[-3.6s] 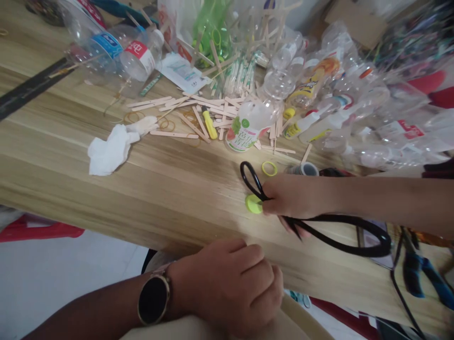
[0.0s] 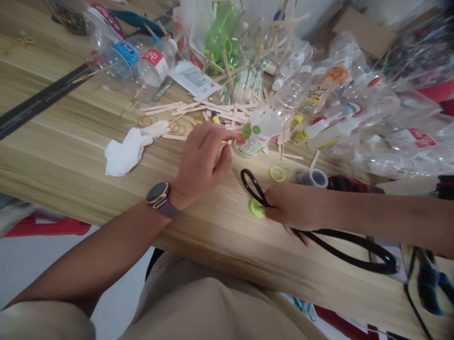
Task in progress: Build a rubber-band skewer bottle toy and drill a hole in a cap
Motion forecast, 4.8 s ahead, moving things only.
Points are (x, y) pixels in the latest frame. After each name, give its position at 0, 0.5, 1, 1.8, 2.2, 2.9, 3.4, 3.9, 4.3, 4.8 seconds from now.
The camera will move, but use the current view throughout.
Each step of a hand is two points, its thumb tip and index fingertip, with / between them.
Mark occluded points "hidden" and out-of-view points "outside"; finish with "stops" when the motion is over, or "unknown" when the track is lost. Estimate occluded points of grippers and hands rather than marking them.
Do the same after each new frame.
black-handled scissors: (288, 222) (286, 218) (260, 207) (285, 215) (265, 213) (320, 243) (317, 253) (308, 270) (310, 273) (311, 281)
yellow-green bottle cap: (257, 208) (257, 208) (257, 208) (257, 208) (257, 208) (265, 202) (263, 218) stops
left hand: (230, 145)/(241, 142) (228, 143)/(239, 140) (226, 142)/(236, 140) (224, 140)/(234, 138) (223, 142)/(235, 139) (265, 181)/(260, 163) (264, 204)/(277, 213) (265, 218)/(278, 224) (268, 220)/(281, 227) (263, 218)/(276, 228)
right hand: (272, 211)/(285, 226) (273, 208)/(282, 225) (277, 209)/(281, 224) (270, 207)/(279, 223) (286, 215)/(287, 226) (280, 216)/(298, 250) (286, 240)/(290, 262) (276, 240)/(266, 265) (277, 242)/(267, 269) (279, 243)/(269, 268)

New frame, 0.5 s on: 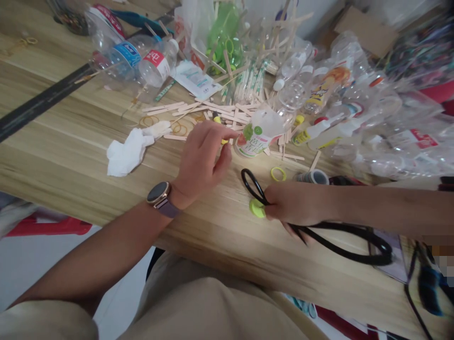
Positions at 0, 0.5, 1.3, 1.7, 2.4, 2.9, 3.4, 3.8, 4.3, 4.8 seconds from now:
black-handled scissors: (287, 219) (261, 208) (286, 216) (266, 215) (322, 245) (319, 255) (310, 271) (312, 275) (313, 283) (283, 244)
yellow-green bottle cap: (258, 208) (258, 208) (258, 208) (258, 208) (272, 205) (272, 223) (275, 227) (277, 229) (273, 228) (271, 225)
left hand: (230, 144)/(241, 141) (228, 144)/(239, 142) (226, 142)/(236, 140) (226, 144)/(238, 141) (268, 183)/(262, 164) (266, 206)/(279, 214) (267, 219)/(280, 226) (270, 222)/(283, 228) (265, 219)/(277, 229) (269, 227)/(276, 230)
right hand: (274, 209)/(283, 226) (278, 211)/(283, 225) (271, 209)/(281, 224) (287, 217)/(289, 227) (282, 217)/(299, 252) (288, 241)/(292, 264) (278, 242)/(267, 267) (278, 243)/(268, 270) (281, 244)/(270, 270) (283, 250)/(271, 253)

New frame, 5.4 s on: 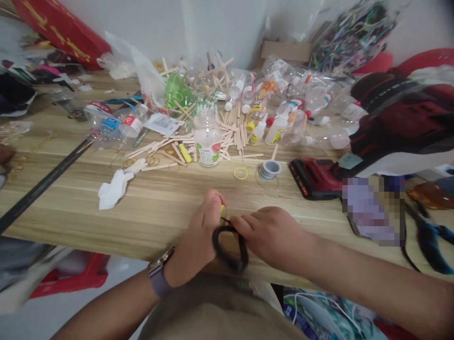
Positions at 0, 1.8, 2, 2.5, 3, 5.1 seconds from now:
black-handled scissors: (231, 244) (251, 250) (248, 247) (254, 251) (251, 250) hidden
yellow-green bottle cap: (223, 212) hidden hidden (218, 213) hidden (248, 232)
right hand: (239, 229)/(233, 232) (222, 223)/(222, 250) (224, 226)/(221, 245) (221, 221)/(219, 248) (220, 223)/(219, 248) unknown

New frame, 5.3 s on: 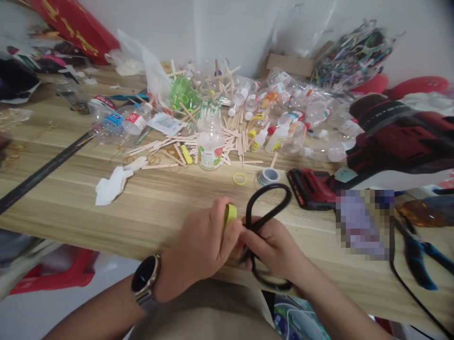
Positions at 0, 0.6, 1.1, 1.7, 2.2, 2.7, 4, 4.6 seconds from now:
black-handled scissors: (262, 236) (271, 255) (256, 219) (248, 195) (248, 195) (248, 195) (254, 228) (251, 210)
yellow-green bottle cap: (231, 215) (191, 186) (224, 184) (235, 186) (236, 185) (236, 194) (204, 194) (208, 196)
left hand: (236, 217)/(236, 208) (193, 179)/(210, 187) (209, 165)/(244, 181) (227, 165)/(235, 203) (235, 163)/(236, 195) (245, 174)/(234, 195) (199, 181)/(215, 194) (199, 175)/(216, 202)
right hand: (232, 230)/(238, 254) (243, 221)/(246, 250) (240, 202)/(246, 215) (242, 178)/(229, 175) (249, 183)/(238, 183) (248, 188)/(243, 197) (254, 235)/(235, 209) (245, 220)/(240, 202)

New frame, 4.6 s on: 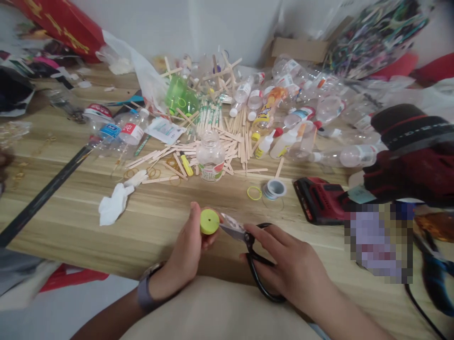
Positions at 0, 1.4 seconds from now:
right hand: (247, 251)/(242, 227) (257, 236)/(251, 225)

